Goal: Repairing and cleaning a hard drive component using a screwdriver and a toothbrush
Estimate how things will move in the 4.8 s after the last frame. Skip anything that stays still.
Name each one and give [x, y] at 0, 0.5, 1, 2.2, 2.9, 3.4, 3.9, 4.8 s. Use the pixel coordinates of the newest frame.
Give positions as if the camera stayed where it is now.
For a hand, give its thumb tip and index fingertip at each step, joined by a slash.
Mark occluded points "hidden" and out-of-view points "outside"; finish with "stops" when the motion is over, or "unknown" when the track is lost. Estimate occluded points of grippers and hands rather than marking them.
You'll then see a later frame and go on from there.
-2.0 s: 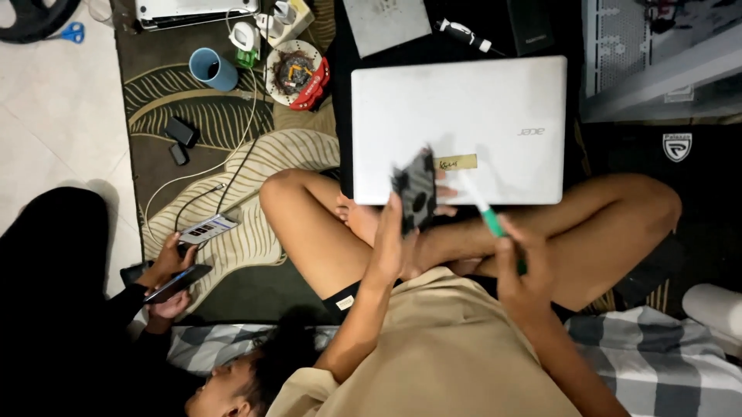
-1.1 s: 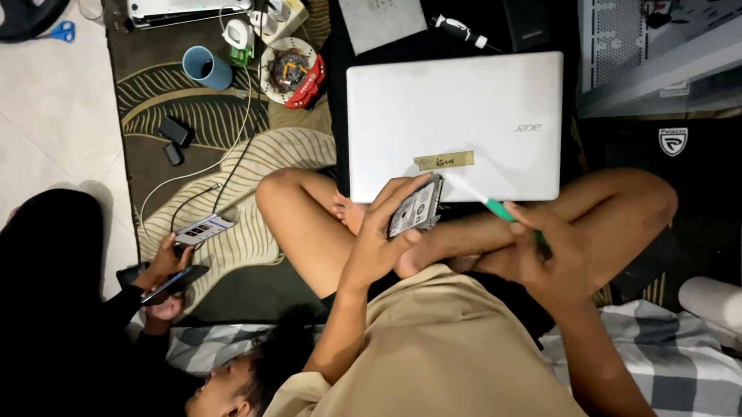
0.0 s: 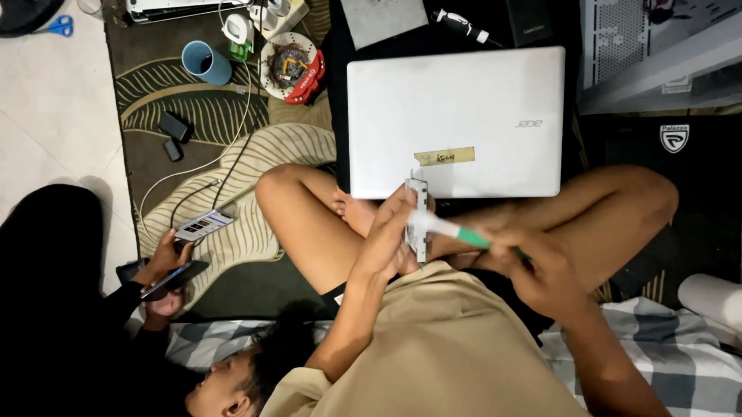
2.5-inch hard drive: [417, 218] [412, 203] [426, 185] [445, 26] outside outside outside outside
green and white toothbrush: [471, 237] [468, 225] [435, 235] [476, 143] stops
black smartphone: [642, 266] [642, 266] [642, 266] [642, 266] [659, 243] [660, 249] [661, 256] [658, 257]
left hand: [410, 195]/[427, 192] [402, 190]/[416, 181] [429, 197]/[410, 190] [449, 30]/[426, 23] outside outside [387, 70]/[383, 69] [391, 75]/[393, 76]
right hand: [494, 250]/[495, 236] [497, 241]/[490, 226] [468, 253]/[448, 231] [485, 156]/[488, 135] [635, 234]/[678, 251] [633, 238]/[670, 271] [635, 254]/[677, 278] [637, 254]/[674, 278]

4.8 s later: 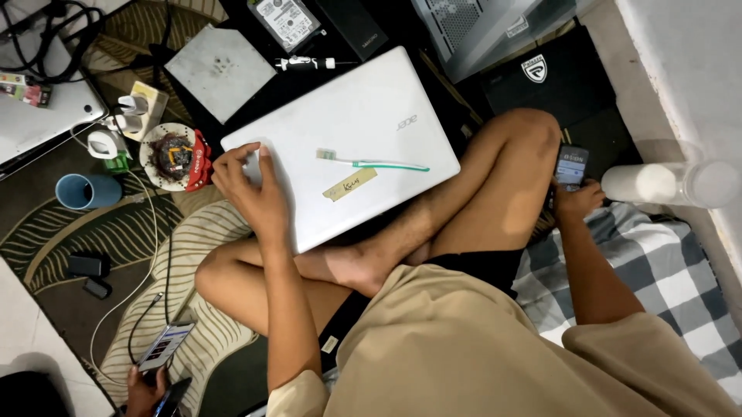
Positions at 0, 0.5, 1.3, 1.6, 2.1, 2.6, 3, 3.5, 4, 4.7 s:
green and white toothbrush: [372, 163] [372, 163] [372, 163] [372, 163] [372, 163] [372, 163] [367, 155] [359, 176] [336, 200] hidden
flat grey metal optical drive: [220, 72] [220, 72] [224, 84] [228, 84] [243, 68] [194, 144] [267, 183] [290, 170] [285, 172] [295, 164]
left hand: [260, 148]/[261, 149] [247, 136]/[232, 129] [222, 82]/[154, 81] [234, 81]/[168, 80] [195, 104]/[156, 107] [152, 176]/[152, 161] [248, 203]/[242, 182] [252, 200]/[262, 169] [248, 196]/[264, 156] [265, 181]/[275, 151]
right hand: [553, 174]/[588, 181] [541, 170]/[555, 153] [542, 154]/[546, 153] [547, 156]/[550, 169] [557, 156]/[553, 155] [428, 161]/[430, 147] [373, 162]/[378, 155] [372, 202]/[363, 186] [348, 216]/[343, 208] [356, 195]/[352, 186]

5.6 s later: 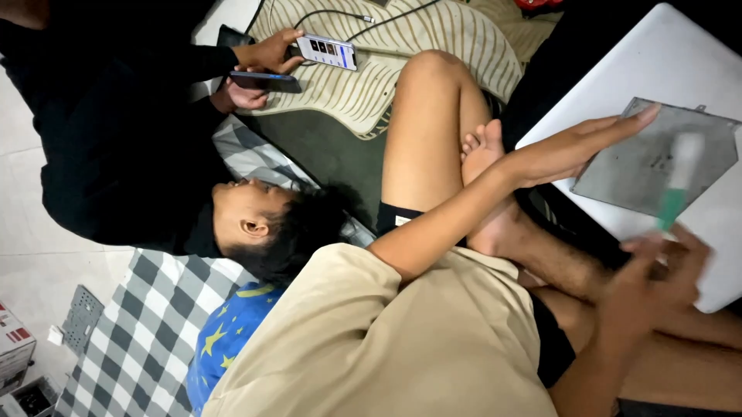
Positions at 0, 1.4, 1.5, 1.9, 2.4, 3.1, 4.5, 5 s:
green and white toothbrush: [671, 206] [660, 209] [695, 209] [622, 194] [622, 215] [623, 241] [604, 266] [611, 272]
flat grey metal optical drive: [656, 159] [664, 169] [662, 168] [657, 169] [658, 158] [658, 154] [646, 175] [644, 175]
left hand: [637, 119]/[649, 123] [634, 180]/[651, 160] [637, 180]/[648, 162] [627, 181]/[641, 174] [640, 156]/[655, 144] [618, 107]/[631, 103] [629, 151]/[634, 115] [632, 145]/[627, 114]
right hand: [660, 234]/[668, 229] [660, 246]/[663, 226] [686, 242]/[698, 229] [630, 226]/[635, 208] outside [613, 265]/[631, 248] [600, 281]/[617, 267] [596, 282]/[619, 269]

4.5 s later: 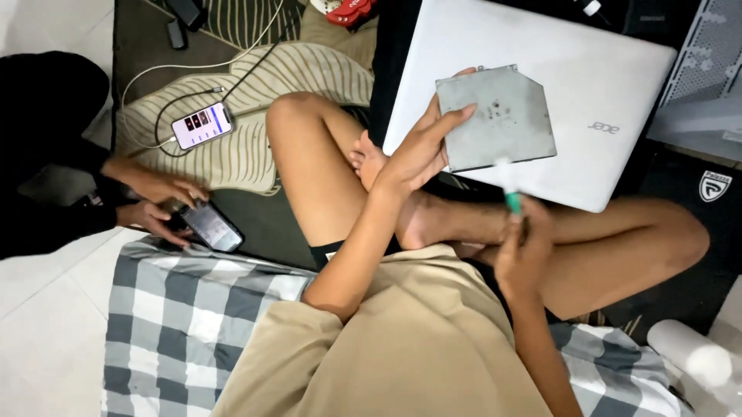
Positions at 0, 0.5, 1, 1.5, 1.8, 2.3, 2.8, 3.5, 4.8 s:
green and white toothbrush: [512, 203] [519, 206] [542, 201] [505, 208] [515, 205] [551, 196] [561, 170] [582, 219] [622, 149]
flat grey metal optical drive: [496, 118] [496, 119] [495, 117] [495, 119] [495, 118] [481, 141] [474, 156] [532, 135] [506, 121]
left hand: [470, 107]/[466, 73] [470, 101]/[462, 73] [470, 99]/[461, 71] [470, 101]/[464, 72] [469, 100]/[464, 73] [462, 114]/[467, 94] [468, 124]/[469, 103] [528, 156]/[520, 134] [496, 141]/[500, 117]
right hand: [515, 217]/[522, 199] [512, 220]/[523, 200] [537, 215]/[549, 195] [510, 224]/[514, 202] [517, 224]/[523, 201] [559, 212]/[555, 194] [568, 187]/[566, 169] [585, 251]/[606, 217] [618, 177]/[621, 161]

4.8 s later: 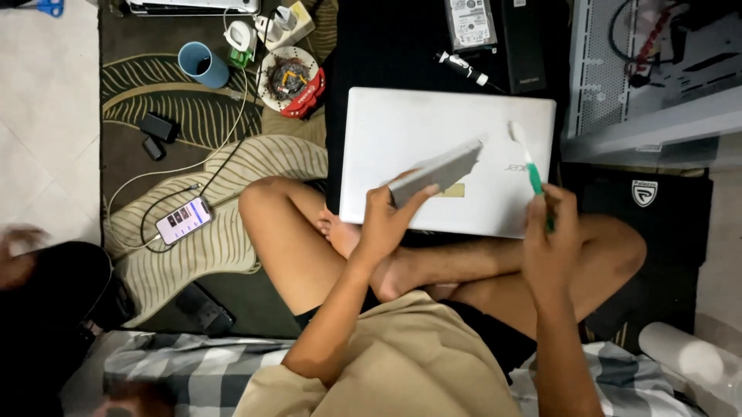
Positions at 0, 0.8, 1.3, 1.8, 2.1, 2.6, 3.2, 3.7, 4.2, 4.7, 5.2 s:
green and white toothbrush: [534, 177] [422, 62] stops
flat grey metal optical drive: [436, 174] [402, 161] [407, 165] [416, 163] [421, 164] stops
black and white screwdriver: [465, 70] [465, 70] [474, 64] [515, 118] [510, 119] [503, 118] [484, 127] [490, 128] [489, 127] [484, 128] [482, 127]
left hand: [431, 191]/[429, 173] [399, 158]/[379, 136] [403, 162]/[387, 137] [419, 160]/[384, 119] [421, 161]/[387, 116] [453, 156]/[450, 119] stops
right hand: [536, 200]/[535, 187] [464, 69]/[479, 62] [486, 68]/[490, 60] [497, 128]/[568, 84] [495, 123]/[569, 90] [485, 121]/[549, 88] [462, 125]/[497, 100] [474, 131]/[515, 104] [475, 131]/[518, 106] [469, 130]/[511, 103] [468, 134]/[509, 106]

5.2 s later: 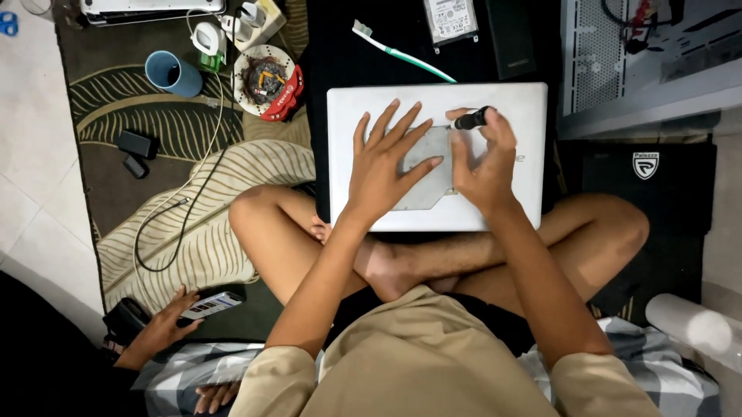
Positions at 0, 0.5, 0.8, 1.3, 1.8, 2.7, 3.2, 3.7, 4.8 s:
flat grey metal optical drive: [414, 168] [414, 168] [414, 168] [414, 168] [414, 168] [414, 168] [414, 168] [414, 168] [420, 153]
black and white screwdriver: [471, 119] [473, 117] [474, 113] [475, 111] [507, 99] [527, 91] [529, 89] [532, 87] [496, 156]
left hand: [441, 160]/[432, 122] [441, 161]/[432, 123] [441, 160]/[431, 122] [442, 161]/[431, 122] [440, 163]/[430, 123] [454, 110]/[451, 104] [399, 32]/[399, 23] [411, 103]/[415, 84] [443, 198]/[427, 130]
right hand: [456, 134]/[494, 104] [451, 130]/[498, 100] [443, 128]/[483, 99] [451, 124]/[504, 95] [482, 116]/[555, 81] [505, 98]/[587, 68] [497, 105]/[572, 66] [507, 97]/[587, 66] [471, 171]/[534, 136]

